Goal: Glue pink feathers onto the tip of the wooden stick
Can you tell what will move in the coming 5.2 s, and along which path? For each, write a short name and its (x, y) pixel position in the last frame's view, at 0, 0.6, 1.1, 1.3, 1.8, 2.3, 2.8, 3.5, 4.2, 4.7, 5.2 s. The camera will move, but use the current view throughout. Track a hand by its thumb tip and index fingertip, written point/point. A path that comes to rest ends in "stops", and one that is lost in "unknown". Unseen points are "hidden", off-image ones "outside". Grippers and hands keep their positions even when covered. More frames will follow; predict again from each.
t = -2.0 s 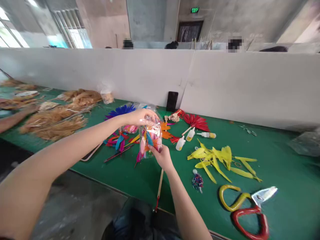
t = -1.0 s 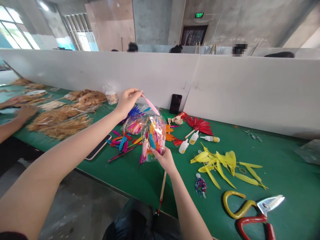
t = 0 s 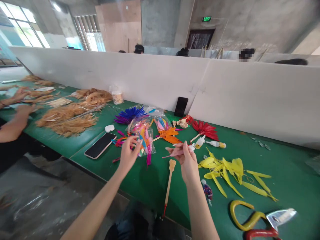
clear plastic bag of colorful feathers: (143, 139) (139, 134) (142, 148) (148, 144) (156, 148) (158, 159) (158, 163) (141, 138) stops
pink feather: (179, 153) (162, 154) hidden hidden hidden hidden hidden hidden (191, 156) (201, 186) (197, 187)
pink feather: hidden hidden hidden hidden hidden hidden (160, 132) (142, 132) (169, 154) (163, 148) (162, 150)
left hand: (143, 143)/(140, 139) (138, 128)/(136, 126) (134, 140)/(132, 141) (138, 146)/(139, 144) (147, 168)/(146, 170) (142, 125)/(147, 122) (161, 120)/(161, 126) (127, 133)/(127, 135) (170, 163)/(168, 168) (171, 153)/(167, 155) (167, 151)/(166, 157)
right hand: (185, 142)/(176, 146) (153, 147)/(151, 151) (151, 156)/(147, 152) (153, 151)/(155, 155) (160, 152)/(157, 149) (158, 161)/(170, 167) (158, 164)/(166, 169) (151, 143)/(151, 141) (176, 159)/(176, 161) (190, 173)/(186, 181) (190, 178)/(187, 186)

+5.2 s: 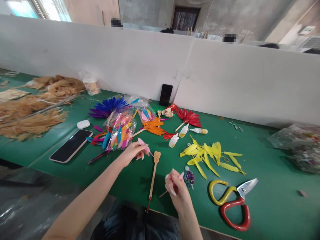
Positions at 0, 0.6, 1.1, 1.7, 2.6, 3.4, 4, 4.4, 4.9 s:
pink feather: (178, 179) (178, 179) (177, 181) (175, 182) (175, 183) (177, 183) (159, 187) stops
left hand: (149, 145)/(148, 151) (149, 144)/(148, 143) (151, 146)/(151, 142) (151, 147)/(152, 144) (150, 147)/(150, 141) (150, 148)/(148, 138) (150, 148)/(149, 138) stops
right hand: (172, 170)/(169, 178) (170, 169)/(164, 178) (171, 168)/(165, 179) (165, 170)/(161, 178) (162, 175)/(158, 177) (165, 174)/(161, 174) (149, 189)/(153, 168) stops

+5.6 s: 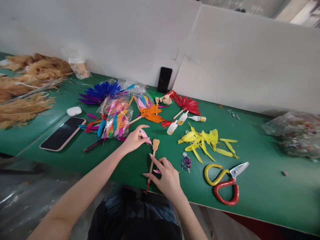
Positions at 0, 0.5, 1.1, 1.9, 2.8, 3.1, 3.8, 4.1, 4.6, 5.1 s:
pink feather: (158, 171) (160, 163) (158, 162) (158, 162) (161, 164) (163, 161) (172, 162) (170, 165) (186, 170) (195, 177)
left hand: (149, 138)/(149, 128) (150, 138)/(150, 128) (150, 138)/(150, 128) (148, 134)/(147, 126) (146, 135)/(146, 127) (144, 131)/(143, 125) (139, 128)/(141, 125) (164, 159)/(157, 157) (174, 162)/(178, 154) (182, 161)/(179, 163)
right hand: (146, 174)/(151, 155) (150, 165)/(156, 148) (149, 165)/(154, 147) (149, 165)/(155, 147) (155, 160)/(161, 150) (162, 159)/(162, 161) (172, 146)/(169, 162) (170, 150)/(165, 164) (188, 156)/(174, 167) (200, 159)/(181, 169)

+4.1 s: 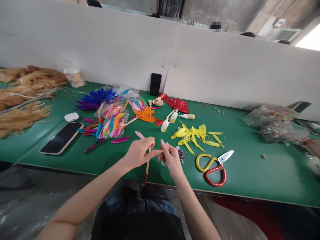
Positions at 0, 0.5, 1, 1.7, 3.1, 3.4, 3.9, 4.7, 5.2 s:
pink feather: (163, 154) (177, 157) (185, 161) (196, 153) (193, 157) (193, 159) (192, 154) (156, 129) (153, 129)
left hand: (158, 149)/(152, 149) (168, 152)/(170, 145) (174, 151)/(172, 153) (181, 154)/(176, 156) (183, 156)/(180, 159) (184, 152)/(177, 157) (187, 154)/(187, 157) (144, 114)/(145, 125) (153, 130)/(150, 136)
right hand: (162, 141)/(160, 154) (178, 144)/(167, 156) (187, 146)/(173, 157) (191, 146)/(184, 146) (182, 152)/(190, 148) (182, 152)/(190, 149) (192, 154)/(194, 156) (153, 127)/(156, 135) (154, 131)/(149, 128)

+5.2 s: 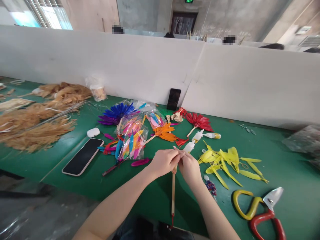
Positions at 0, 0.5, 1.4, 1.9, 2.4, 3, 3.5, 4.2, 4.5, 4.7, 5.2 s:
pink feather: (179, 153) (172, 149) (166, 148) (168, 154) (168, 154) (167, 154) (167, 154) (166, 155) stops
left hand: (180, 156)/(176, 162) (171, 139)/(166, 149) (171, 144)/(168, 145) (174, 150)/(171, 151) (175, 152)/(172, 151) (174, 155)/(171, 152) (173, 155)/(170, 152) (173, 158)/(170, 154) (173, 157)/(170, 153) (171, 148)/(169, 149) (165, 148)/(162, 148)
right hand: (179, 155)/(173, 151) (176, 155)/(171, 157) (187, 153)/(180, 154) (170, 185)/(180, 166) (170, 184)/(177, 166) (170, 184)/(175, 167) (168, 184)/(177, 166) (169, 184)/(175, 166) stops

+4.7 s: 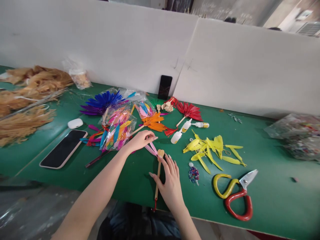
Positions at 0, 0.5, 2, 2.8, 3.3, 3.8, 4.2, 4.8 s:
left hand: (157, 139)/(156, 140) (152, 139)/(149, 139) (152, 140)/(150, 139) stops

